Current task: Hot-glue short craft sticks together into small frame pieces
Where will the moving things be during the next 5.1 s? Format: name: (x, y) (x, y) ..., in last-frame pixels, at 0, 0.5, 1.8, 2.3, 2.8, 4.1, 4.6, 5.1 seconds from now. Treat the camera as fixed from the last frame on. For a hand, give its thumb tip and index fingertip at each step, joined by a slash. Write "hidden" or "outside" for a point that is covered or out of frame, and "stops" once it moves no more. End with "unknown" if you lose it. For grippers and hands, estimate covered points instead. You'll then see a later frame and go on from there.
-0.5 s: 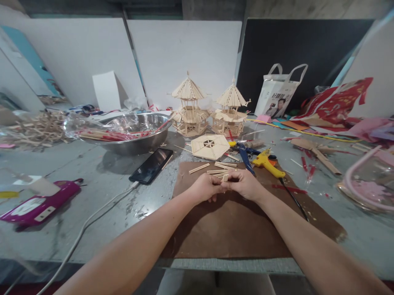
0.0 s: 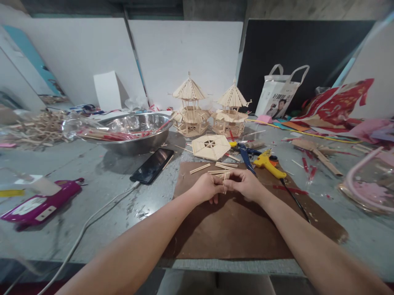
left hand: (229, 189)/(227, 195) (228, 189)/(227, 195) (226, 187)/(228, 194) (228, 187)/(227, 195) (228, 179)/(230, 188) (226, 176)/(225, 183) (226, 176)/(226, 183) (229, 183)/(225, 193)
right hand: (224, 183)/(224, 185) (224, 181)/(226, 181) (226, 180)/(226, 183) (227, 179)/(225, 182) (230, 172)/(229, 177) (237, 164)/(236, 166) (237, 165)/(235, 167) (233, 170)/(234, 176)

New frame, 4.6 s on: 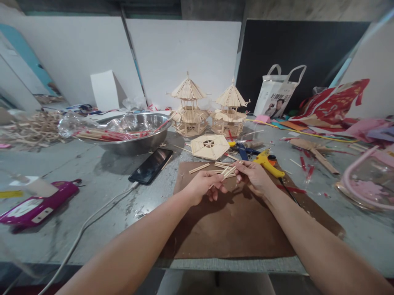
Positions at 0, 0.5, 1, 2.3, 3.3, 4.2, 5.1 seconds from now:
small bundle of short craft sticks: (228, 173) (228, 176) (227, 179) stops
left hand: (225, 176)/(225, 183) (229, 183)/(225, 193) (230, 184)/(226, 194) (231, 186)/(228, 193) (232, 188)/(227, 196) (230, 192)/(230, 193) (230, 187)/(229, 194)
right hand: (236, 165)/(234, 167) (232, 169)/(233, 176) (228, 176)/(229, 181) (231, 181)/(221, 171) (225, 184)/(225, 186) (224, 181)/(223, 181) (227, 176)/(228, 177)

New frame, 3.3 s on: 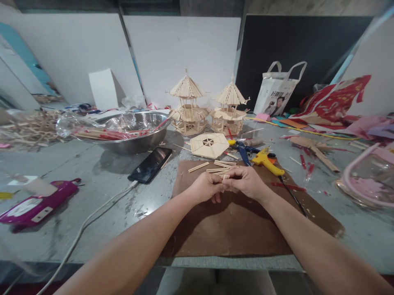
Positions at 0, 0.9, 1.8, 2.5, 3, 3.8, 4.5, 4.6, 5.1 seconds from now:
small bundle of short craft sticks: (225, 179) (225, 177) (225, 179) (228, 169) (215, 158) (213, 158) stops
yellow hot glue gun: (265, 160) (265, 160) (265, 160) (265, 160) (261, 157) (265, 148) (240, 164) stops
left hand: (231, 186)/(227, 195) (229, 190)/(230, 191) (229, 186)/(229, 193) (227, 180)/(226, 186) (214, 169)/(214, 174) stops
right hand: (224, 183)/(224, 184) (223, 180)/(223, 180) (226, 174)/(227, 175) (234, 162)/(234, 166) (263, 166)/(267, 158) (263, 156)/(264, 155) (231, 173)/(229, 166) stops

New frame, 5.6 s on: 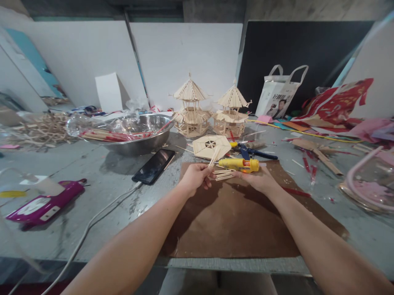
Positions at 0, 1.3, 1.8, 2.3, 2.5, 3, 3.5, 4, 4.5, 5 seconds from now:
small bundle of short craft sticks: (214, 159) (216, 159) (216, 160) (217, 160) (217, 160) (218, 160) (218, 160) (219, 161) (222, 163) (227, 168)
yellow hot glue gun: (243, 165) (249, 160) (250, 159) (252, 158) (254, 157) (254, 156) (271, 150) (270, 155) (261, 160) (267, 163)
left hand: (215, 169)/(214, 173) (217, 169)/(216, 174) (217, 170)/(215, 175) (217, 170)/(216, 175) (217, 171)/(216, 176) (217, 171)/(216, 176) (217, 171)/(216, 176) (218, 172)/(216, 178) (221, 173)/(219, 178) (223, 178)/(223, 182)
right hand: (233, 174)/(232, 167) (237, 170)/(236, 162) (239, 168)/(237, 162) (240, 166)/(239, 161) (241, 164)/(244, 167) (243, 164)/(250, 170) (260, 152)/(264, 155) (266, 160)/(274, 156) (262, 164)/(264, 155) (238, 165)/(233, 157)

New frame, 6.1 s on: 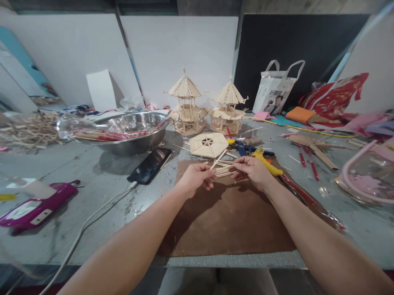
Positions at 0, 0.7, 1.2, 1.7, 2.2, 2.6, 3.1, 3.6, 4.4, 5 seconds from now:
small bundle of short craft sticks: (218, 160) (218, 160) (221, 163) (221, 165) (221, 164) (220, 160) (215, 156) (212, 155) (209, 153) (208, 153)

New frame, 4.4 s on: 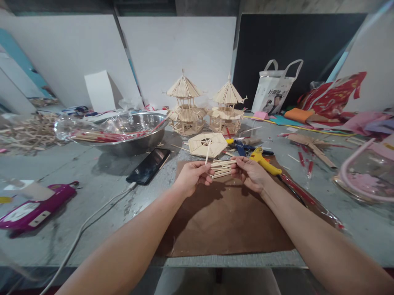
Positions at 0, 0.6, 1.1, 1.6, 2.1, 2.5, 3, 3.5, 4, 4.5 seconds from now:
small bundle of short craft sticks: (207, 153) (207, 153) (206, 153) (205, 153) (210, 155) (210, 156) (200, 151) (199, 151) (204, 152) (209, 156)
yellow hot glue gun: (262, 159) (262, 159) (262, 159) (262, 159) (262, 159) (262, 159) (257, 157) (260, 149) (259, 148) (244, 154)
left hand: (211, 165)/(213, 167) (212, 166)/(212, 168) (211, 165)/(211, 168) (211, 164)/(213, 169) (214, 167)/(211, 175) (213, 167)/(212, 174) (205, 161)/(206, 167) (205, 160)/(205, 166) (209, 162)/(207, 171) (212, 165)/(210, 174)
right hand: (235, 160)/(233, 159) (235, 161)/(234, 160) (237, 159)/(232, 158) (235, 162)/(232, 160) (234, 162)/(232, 161) (236, 159)/(233, 156) (260, 165)/(262, 157) (261, 159)/(265, 148) (247, 153)/(247, 152) (234, 164)/(235, 161)

